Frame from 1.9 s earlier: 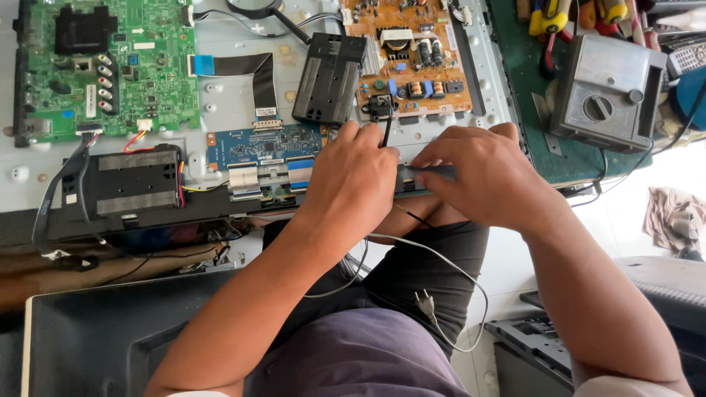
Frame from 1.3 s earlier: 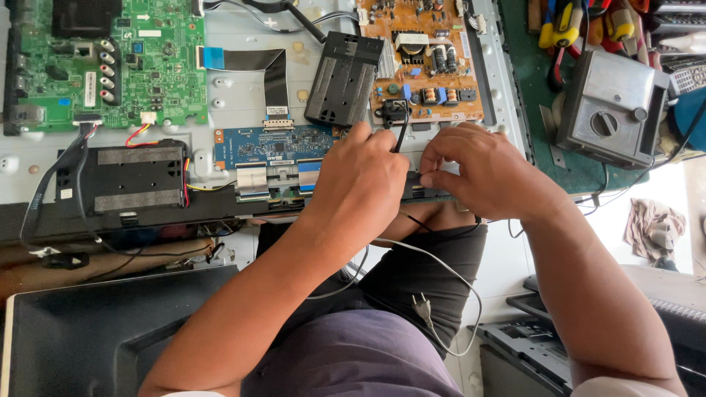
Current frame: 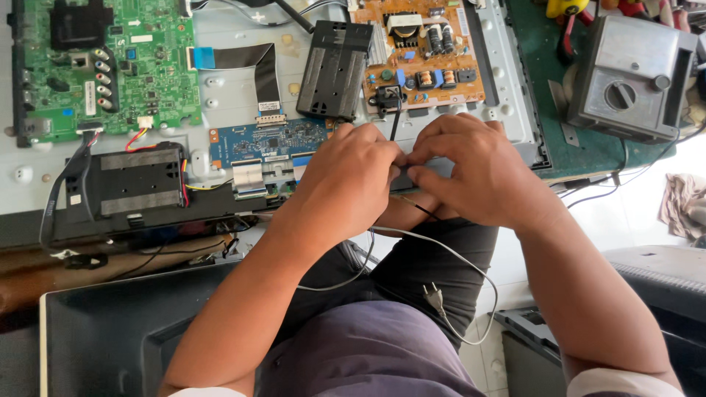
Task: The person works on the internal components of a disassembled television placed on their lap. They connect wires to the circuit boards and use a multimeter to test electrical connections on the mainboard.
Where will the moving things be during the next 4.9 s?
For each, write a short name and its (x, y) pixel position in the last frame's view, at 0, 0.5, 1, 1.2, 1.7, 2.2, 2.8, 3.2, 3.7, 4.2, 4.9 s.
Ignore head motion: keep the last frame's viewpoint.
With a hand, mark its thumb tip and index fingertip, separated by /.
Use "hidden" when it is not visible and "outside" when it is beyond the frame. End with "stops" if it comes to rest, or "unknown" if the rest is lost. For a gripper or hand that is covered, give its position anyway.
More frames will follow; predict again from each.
long black plastic cover strip: (404, 179) (386, 179) (404, 178) (407, 182) (398, 180) (398, 180) (355, 183) (354, 185) (364, 184) (393, 179) (410, 202)
black and white power cord with plug: (378, 228) (378, 228) (378, 228) (378, 228) (378, 228) (369, 232) (360, 229) (362, 232) (368, 229) (396, 234) (396, 234)
left hand: (388, 173)/(393, 166) (370, 173)/(370, 164) (376, 159)/(366, 169) (371, 165)/(368, 175) (362, 155)/(380, 140) (359, 154)/(366, 137) (317, 172)/(323, 180) (318, 174)/(322, 190) (337, 180)/(331, 195) (334, 203)/(348, 200) (337, 237)/(349, 216)
right hand: (414, 182)/(418, 172) (402, 177)/(408, 169) (398, 176)/(411, 169) (398, 179)/(411, 169) (409, 167)/(412, 146) (383, 180)/(390, 163) (371, 182)/(374, 172) (368, 181)/(373, 176) (372, 187)/(372, 180) (439, 169)/(447, 151) (450, 220)/(457, 214)

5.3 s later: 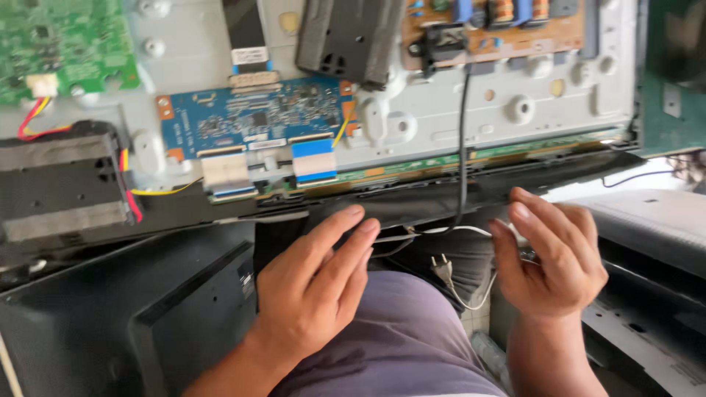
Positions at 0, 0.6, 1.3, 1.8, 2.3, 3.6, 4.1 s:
long black plastic cover strip: (463, 193) (465, 195) (450, 197) (584, 192) (509, 203) (463, 192) (464, 197)
left hand: (362, 260)/(371, 236) (355, 256)/(356, 240) (334, 255)/(337, 248) unknown
right hand: (497, 225)/(514, 219) (542, 208)/(539, 203) (524, 215)/(544, 209) (564, 230)/(570, 208) (519, 214)/(525, 214) (510, 194)/(529, 196) (511, 198)/(531, 201)

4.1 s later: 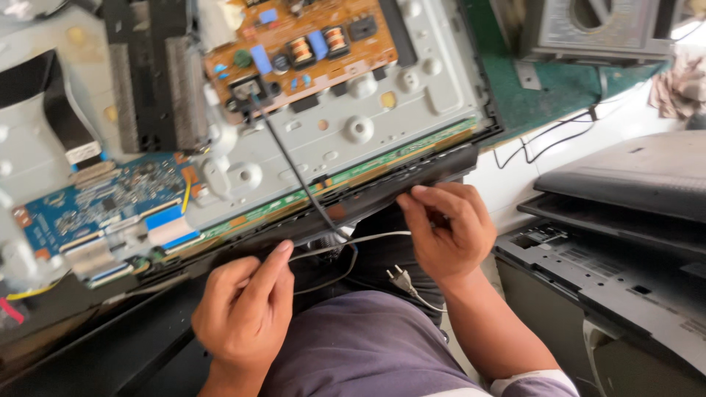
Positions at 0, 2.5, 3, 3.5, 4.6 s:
long black plastic cover strip: (336, 215) (310, 236) (310, 236) (314, 230) (365, 210)
disassembled flat television: (154, 110) (140, 137) (117, 160) (137, 211) (137, 211)
left hand: (274, 258)/(286, 253) outside outside (272, 275)/(282, 281) (280, 265)/(288, 293)
right hand: (406, 199)/(421, 199) (531, 126)/(512, 105) (552, 148)/(533, 115) (470, 206)/(497, 204) (426, 203)/(452, 181)

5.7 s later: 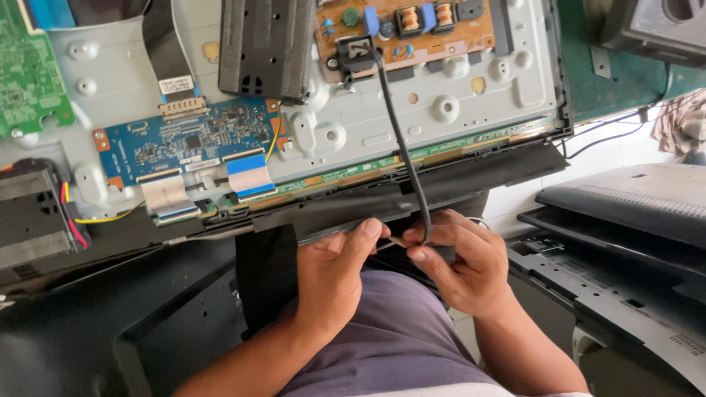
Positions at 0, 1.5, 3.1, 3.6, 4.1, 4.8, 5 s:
gray analog multimeter: (656, 24) outside (242, 276) (259, 294) (246, 258) (230, 261) (228, 265)
long black plastic cover strip: (410, 193) (390, 198) stops
black and white power cord with plug: (406, 243) (358, 258) stops
left hand: (375, 231)/(384, 238) (337, 308)/(327, 309) (247, 294)/(266, 319) (198, 285)/(215, 245) (206, 256)/(262, 218) (226, 278)/(256, 230) (206, 267)/(245, 225)
right hand: (415, 257)/(415, 248) (690, 110)/outside (274, 284)/(275, 287) (291, 283)/(278, 255) (278, 278)/(281, 263) (276, 250)/(292, 261) (271, 274)/(270, 262)

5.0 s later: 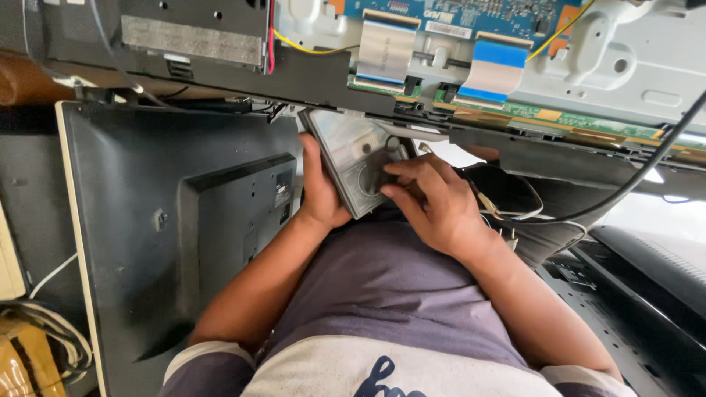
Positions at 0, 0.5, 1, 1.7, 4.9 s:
gray analog multimeter: (359, 160) (373, 161) (366, 160) (361, 159) outside
left hand: (315, 150)/(366, 124) (328, 146)/(380, 129) (310, 133)/(381, 124) (309, 132)/(384, 123) outside
right hand: (386, 189)/(391, 177) (383, 198)/(389, 189) (436, 161)/(429, 157) (391, 194)/(384, 187) unknown

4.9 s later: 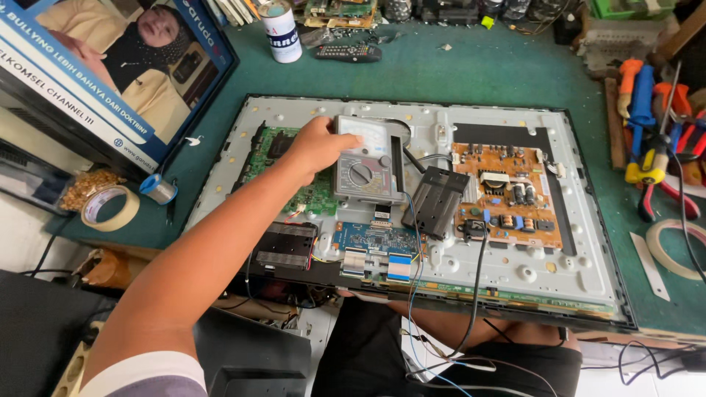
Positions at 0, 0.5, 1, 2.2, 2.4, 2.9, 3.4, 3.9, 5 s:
gray analog multimeter: (366, 160) (366, 171) (364, 179) stops
red test probe: hidden hidden (516, 396) (534, 365) (526, 371) (504, 368) (482, 361) (468, 355) (576, 337)
black test probe: hidden hidden hidden outside outside outside outside outside (650, 381)
left hand: (364, 150)/(345, 135) (344, 134)/(330, 123) outside/(529, 372) (553, 374)/(569, 363) (555, 386)/(563, 375) (534, 387)/(539, 374) (514, 371)/(516, 360) (501, 364)/(501, 355) (599, 344)/(604, 327)

